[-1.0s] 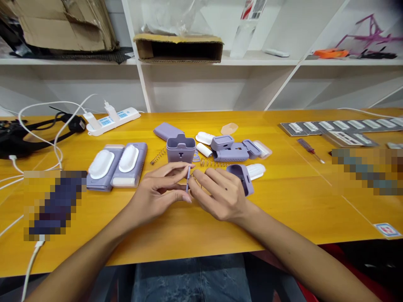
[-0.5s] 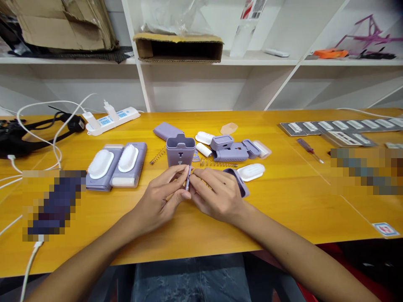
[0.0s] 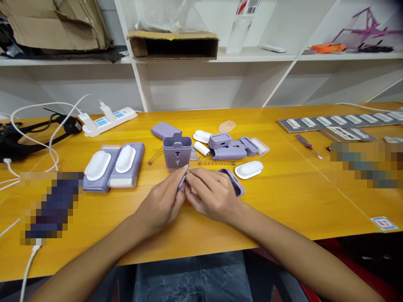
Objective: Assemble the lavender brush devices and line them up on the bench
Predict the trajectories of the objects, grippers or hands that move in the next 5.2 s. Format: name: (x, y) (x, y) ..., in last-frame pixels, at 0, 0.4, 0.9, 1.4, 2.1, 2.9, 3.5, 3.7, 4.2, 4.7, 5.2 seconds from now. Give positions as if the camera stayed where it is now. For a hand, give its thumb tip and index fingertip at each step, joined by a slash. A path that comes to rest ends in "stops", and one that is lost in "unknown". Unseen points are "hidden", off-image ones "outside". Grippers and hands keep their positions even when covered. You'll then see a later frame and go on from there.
lavender hollow cap housing: (234, 182) (231, 186) (229, 190) hidden hidden hidden hidden hidden hidden hidden hidden
metal coil spring: hidden (188, 186) (187, 184) (189, 181) (192, 180) (193, 179) (195, 179) (195, 180) (191, 180) (195, 177) (195, 177)
left hand: (181, 189)/(192, 169) (180, 187)/(187, 171) (178, 183)/(185, 171) (180, 184)/(188, 169) (178, 186)/(190, 171) (180, 187)/(191, 172) (179, 188)/(194, 178) (180, 189)/(193, 177) (183, 188)/(193, 173) (185, 188)/(193, 162) (184, 183)/(188, 162)
right hand: (188, 182)/(182, 179) (186, 185)/(182, 182) (184, 186)/(180, 178) (184, 185)/(183, 178) (186, 183)/(188, 172) (190, 184)/(190, 178) (190, 186)/(195, 181) (190, 186)/(193, 181) (187, 186)/(188, 178) (184, 184)/(196, 169) (184, 186)/(196, 171)

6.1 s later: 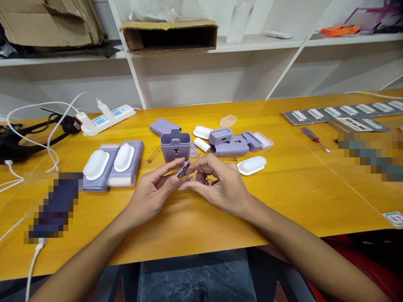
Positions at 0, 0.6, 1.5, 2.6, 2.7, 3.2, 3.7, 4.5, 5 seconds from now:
right hand: (182, 187)/(193, 172) (182, 188)/(194, 173) (181, 186)/(198, 173) (184, 185)/(189, 179) (184, 184)/(191, 177) (184, 184)/(199, 174) (184, 185)/(195, 171) (186, 181)/(190, 172) (184, 184)/(184, 174)

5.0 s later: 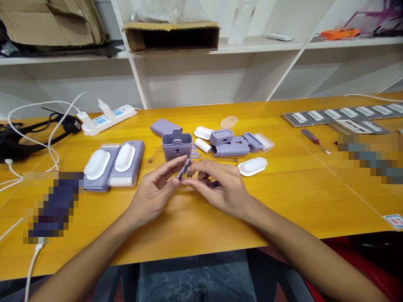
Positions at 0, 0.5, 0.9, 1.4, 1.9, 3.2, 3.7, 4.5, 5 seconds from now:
lavender hollow cap housing: hidden (213, 182) (213, 183) (213, 184) hidden (238, 175) (239, 175) hidden hidden
metal coil spring: (194, 174) (189, 174) (189, 174) (194, 179) (193, 181) (194, 180) (195, 177) (191, 180) (189, 182)
left hand: (182, 178)/(188, 159) (187, 187)/(185, 158) (187, 185)/(185, 159) (190, 192)/(189, 163) (189, 187)/(189, 166) (187, 185)/(192, 167) (189, 187)/(189, 163) (186, 188)/(195, 169) (177, 182)/(187, 170)
right hand: (186, 184)/(186, 174) (191, 180)/(184, 173) (194, 181)/(184, 174) (197, 187)/(191, 182) (194, 186)/(186, 183) (190, 185)/(184, 182) (189, 185)/(185, 178) (190, 185)/(183, 178) (186, 186)/(179, 182)

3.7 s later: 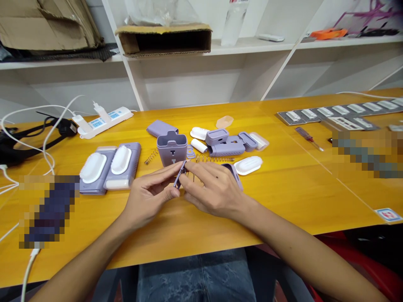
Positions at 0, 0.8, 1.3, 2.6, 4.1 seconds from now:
left hand: (184, 188)/(184, 164) (182, 189)/(189, 170) (173, 183)/(182, 171) (174, 181)/(181, 165) (180, 185)/(189, 172)

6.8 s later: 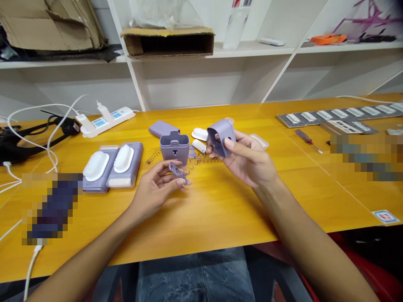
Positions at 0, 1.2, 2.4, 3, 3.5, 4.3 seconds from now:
lavender perforated brush body: (175, 149) (175, 151) (166, 148) (188, 165) (186, 165) (184, 164)
lavender hollow cap housing: (222, 138) (236, 130) (255, 121) (269, 115) (265, 116) (257, 119)
small flat lavender plate: (179, 174) (208, 175) (218, 171) (218, 159) (212, 157) (206, 154)
metal coil spring: (198, 161) (220, 156) (237, 149) (243, 136) (237, 136) (229, 138)
left hand: (186, 178)/(180, 165) (184, 160)/(173, 141) (154, 136)/(171, 138) (192, 172)/(187, 155) (191, 171)/(185, 153) (189, 170)/(183, 153)
right hand: (223, 140)/(218, 137) (240, 125)/(228, 128) (266, 116)/(250, 122) (279, 109)/(256, 117) (273, 114)/(257, 117) (262, 119)/(249, 120)

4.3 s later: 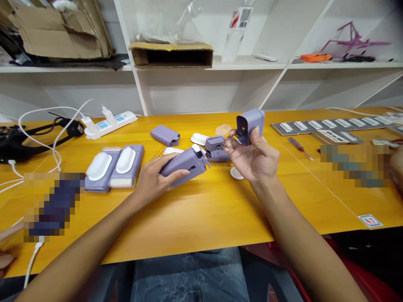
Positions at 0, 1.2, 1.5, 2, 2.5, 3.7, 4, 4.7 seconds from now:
lavender perforated brush body: (183, 166) (183, 165) (183, 165) (181, 161) stops
lavender hollow cap housing: (250, 127) (212, 149) (209, 149) (213, 144) (213, 147) (211, 151) (204, 155) (204, 156)
metal coil spring: (225, 143) hidden hidden (202, 153) (199, 152) hidden hidden hidden
left hand: (188, 172)/(183, 156) (188, 173)/(181, 155) (188, 171)/(181, 154) (186, 172)/(179, 152) (183, 169)/(177, 148) stops
right hand: (254, 127)/(243, 128) (214, 153)/(209, 148) (212, 154)/(205, 149) (213, 152)/(208, 147) (213, 156)/(202, 140) (209, 164)/(201, 152) (205, 166)/(199, 148) (204, 166)/(197, 149)

